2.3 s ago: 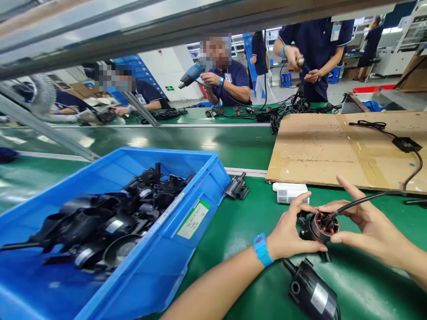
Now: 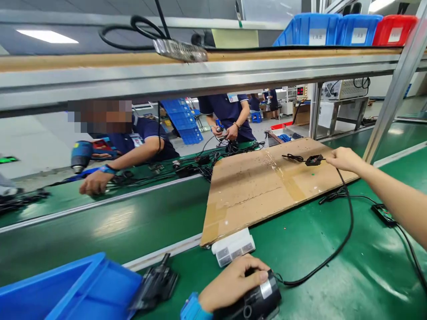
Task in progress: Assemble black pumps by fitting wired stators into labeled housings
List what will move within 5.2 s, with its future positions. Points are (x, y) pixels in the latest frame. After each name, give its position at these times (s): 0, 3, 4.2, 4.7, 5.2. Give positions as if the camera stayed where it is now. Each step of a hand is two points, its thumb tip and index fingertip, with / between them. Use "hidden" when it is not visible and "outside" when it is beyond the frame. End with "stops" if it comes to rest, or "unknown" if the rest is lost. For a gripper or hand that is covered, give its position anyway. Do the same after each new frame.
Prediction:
black pump housing: (157, 284) (177, 288) outside outside (259, 315)
left hand: (271, 278)/(271, 277) (180, 301)/(177, 285) outside/(210, 318) outside outside
right hand: (326, 162)/(334, 164) (273, 304)/(270, 302) (243, 282)/(255, 288) (244, 280)/(244, 289) (254, 262)/(245, 268)

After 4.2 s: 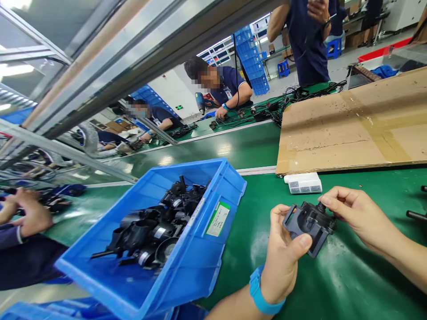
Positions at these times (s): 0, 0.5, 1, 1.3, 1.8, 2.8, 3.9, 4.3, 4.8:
black pump housing: (310, 226) (312, 230) (330, 229) (340, 243) (342, 257) hidden (315, 257) (311, 240) (311, 240)
left hand: (314, 242)/(288, 211) (312, 242)/(321, 251) (326, 245)/(305, 243) (324, 246)/(305, 235) (321, 244)/(310, 228) (331, 255)/(289, 207) (276, 256)/(276, 197) (303, 198)/(284, 167) (305, 214)/(287, 172)
right hand: (320, 201)/(325, 210) (319, 201)/(313, 207) (333, 191)/(317, 193) (336, 198)/(323, 206) (340, 211)/(327, 220) unknown

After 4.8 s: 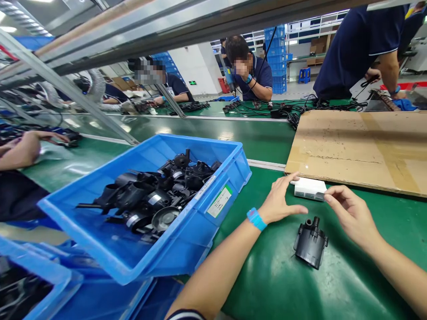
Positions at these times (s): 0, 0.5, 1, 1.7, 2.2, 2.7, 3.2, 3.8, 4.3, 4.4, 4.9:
black pump housing: (311, 243) (330, 240) (331, 242) (331, 241) (330, 240) (330, 240) (307, 225) (300, 211) (330, 242) (334, 245) (337, 251)
small silver label: (320, 196) (337, 239) (335, 242) (336, 243) (337, 244) (336, 248) (304, 226) (308, 209) hidden hidden hidden
copper-wound stator with cable and control box: hidden hidden hidden (323, 135) (323, 135) (323, 135) (323, 135) (335, 147) (348, 245) (344, 243) (340, 250)
left hand: (310, 217)/(300, 173) (335, 275)/(332, 229) (335, 270)/(329, 249) (336, 271)/(332, 249) (335, 272)/(332, 251) (352, 287)/(348, 252) (312, 247)/(310, 218) (302, 216)/(290, 192) (337, 268)/(338, 214) (345, 281)/(341, 216) (354, 290)/(340, 217)
right hand: (328, 196)/(326, 198) (345, 237)/(353, 231) (342, 239)/(352, 233) (339, 241)/(351, 235) (357, 228)/(366, 226) (356, 218)/(358, 220) (324, 145)/(328, 143) (340, 152)/(381, 114) (364, 262)/(387, 197) (356, 256)/(368, 194) (352, 273)/(345, 209)

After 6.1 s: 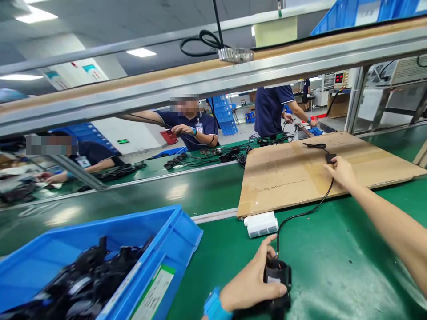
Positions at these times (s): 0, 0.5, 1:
black pump housing: (278, 283) (281, 275) (286, 265)
small silver label: (274, 282) (280, 273) (286, 262)
right hand: (323, 164)/(329, 161) (333, 153)/(333, 155) (422, 235)/(390, 232)

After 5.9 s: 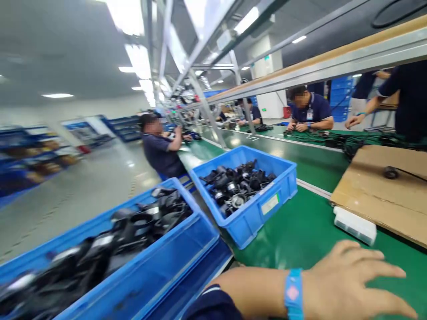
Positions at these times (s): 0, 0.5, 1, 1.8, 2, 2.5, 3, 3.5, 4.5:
black pump housing: hidden (260, 175) (255, 166) (357, 231) (350, 235) (355, 234) (373, 248) (362, 252) (379, 256)
copper-wound stator with cable and control box: (390, 172) (390, 172) (383, 169) (383, 240) (388, 246) (401, 248) (401, 259) (379, 269) (375, 266)
left hand: outside/(401, 306) (268, 172)/(261, 171) (259, 172)/(251, 166) (350, 234)/(351, 222) (328, 220)/(343, 225) (350, 247)/(343, 222) (318, 243)/(339, 223) (366, 305)/(358, 248) (360, 300)/(339, 220)

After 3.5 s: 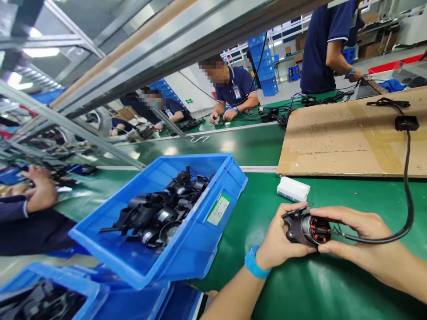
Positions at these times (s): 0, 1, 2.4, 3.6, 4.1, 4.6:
black pump housing: (299, 226) (312, 220) (303, 245) (337, 248) outside outside
copper-wound stator with cable and control box: (317, 228) (318, 220) (317, 252) (356, 261) hidden hidden
left hand: (319, 260)/(304, 212) (311, 265)/(284, 196) (308, 220)/(308, 216) (311, 252)/(330, 235) outside (320, 218)/(313, 194)
right hand: (322, 244)/(314, 218) (318, 235)/(315, 219) (395, 230)/(390, 229) outside unknown

